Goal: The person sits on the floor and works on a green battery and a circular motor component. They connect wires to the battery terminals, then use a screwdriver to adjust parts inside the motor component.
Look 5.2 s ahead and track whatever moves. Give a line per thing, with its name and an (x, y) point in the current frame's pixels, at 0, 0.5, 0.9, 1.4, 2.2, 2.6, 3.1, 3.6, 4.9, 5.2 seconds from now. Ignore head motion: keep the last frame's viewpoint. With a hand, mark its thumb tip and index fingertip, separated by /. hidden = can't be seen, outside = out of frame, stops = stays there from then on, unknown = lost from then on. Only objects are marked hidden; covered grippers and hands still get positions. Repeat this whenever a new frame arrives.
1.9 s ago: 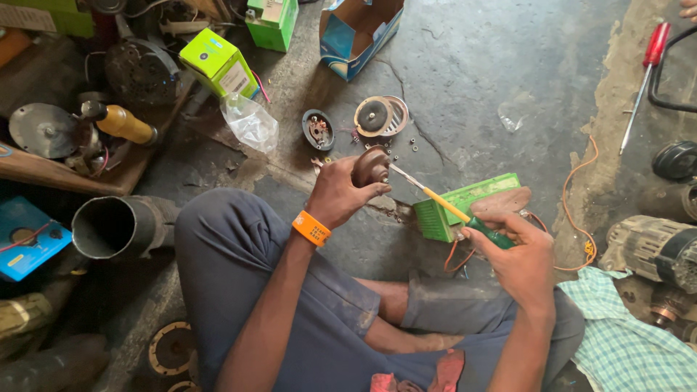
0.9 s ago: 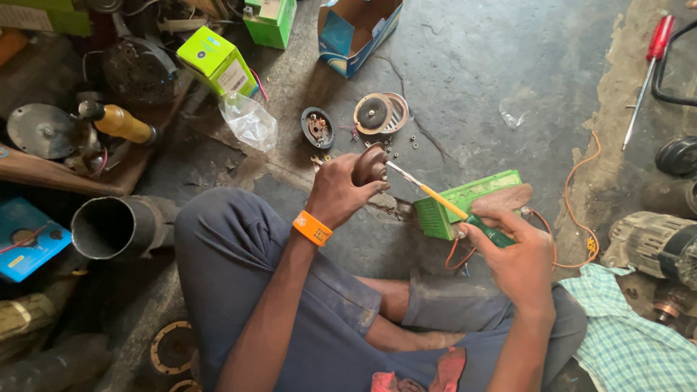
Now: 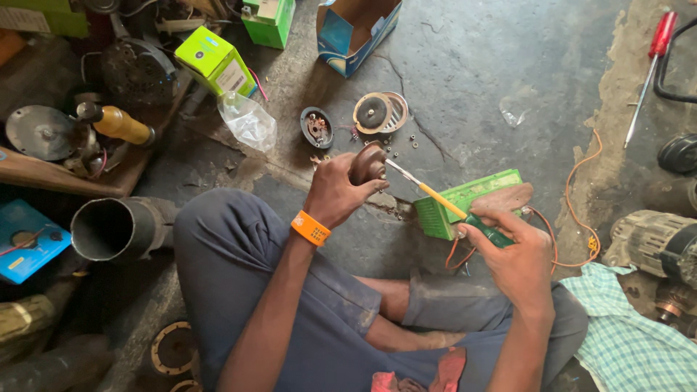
round brown metal motor housing: (368, 164) (376, 169) (390, 172) (367, 164) (371, 166) (371, 166) (372, 167) (373, 168) (371, 171) (379, 158)
green-handled screwdriver with yellow shaft: (448, 205) (451, 221) (460, 220) (457, 202) (455, 204) (454, 205) (455, 206) (455, 204) (442, 212) (442, 221)
left hand: (386, 185)/(365, 173) (382, 190)/(383, 157) (376, 191)/(392, 160) (389, 182)/(379, 165) (390, 185)/(382, 167) (390, 185)/(382, 167) (392, 186)/(382, 168) (392, 187)/(379, 169) (381, 190)/(384, 154) (381, 177)/(384, 150)
right hand: (463, 229)/(480, 213) (477, 235)/(470, 239) (475, 249)/(478, 234) (478, 231)/(481, 215) (474, 229)/(483, 212) (473, 229)/(484, 210) (473, 229)/(484, 210) (473, 229)/(484, 211) (468, 236)/(461, 229) (474, 233)/(452, 252)

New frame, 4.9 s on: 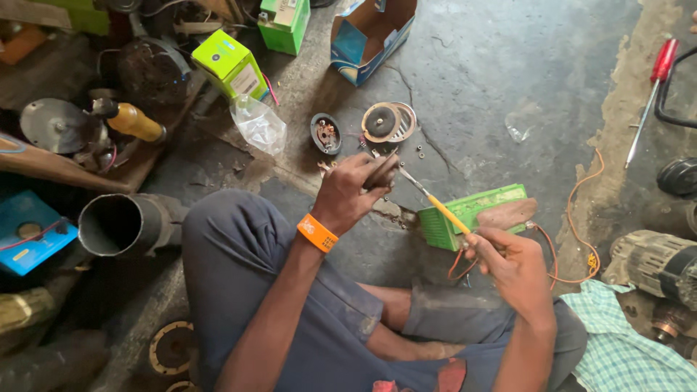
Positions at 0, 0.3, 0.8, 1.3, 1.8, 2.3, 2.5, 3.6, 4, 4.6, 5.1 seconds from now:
round brown metal motor housing: (380, 172) (389, 159) (399, 169) (437, 207) (421, 206) (331, 159) (356, 168) (373, 200) (329, 151) (351, 160) (377, 175)
green-handled screwdriver with yellow shaft: (449, 216) (448, 225) (479, 191) (467, 183) (459, 185) (366, 238) (354, 252) (358, 257) (364, 257) stops
left hand: (389, 191)/(394, 155) (391, 178)/(395, 151) (386, 186)/(404, 157) (426, 219)/(448, 193) (420, 204)/(420, 187) (333, 154)/(328, 138) (358, 161)/(357, 146) (363, 187)/(387, 176) (330, 146)/(330, 132) (354, 157)/(353, 141) (380, 174)/(382, 164)
right hand: (474, 241)/(467, 233) (481, 237)/(458, 255) (486, 220)/(469, 219) (465, 216)/(456, 207) (437, 224)/(440, 211) (385, 261)/(388, 248) (379, 267)/(376, 258) (383, 269)/(380, 256) (382, 258)/(381, 248) (401, 214)/(402, 204) (395, 203)/(399, 200)

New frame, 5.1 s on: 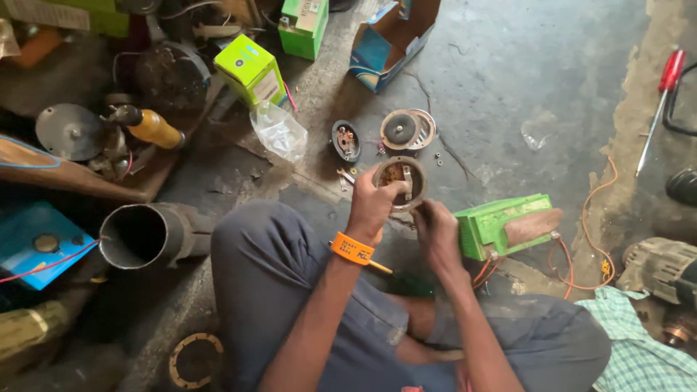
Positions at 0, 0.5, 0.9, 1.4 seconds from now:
round brown metal motor housing: (400, 183) (425, 197) (439, 198) (441, 202)
left hand: (403, 183)/(404, 172) (430, 203)/(425, 182) (445, 205)/(440, 186) (450, 203)/(445, 188)
right hand: (413, 210)/(417, 208) (453, 205)/(456, 196) (456, 202)/(461, 196) (458, 201)/(461, 197)

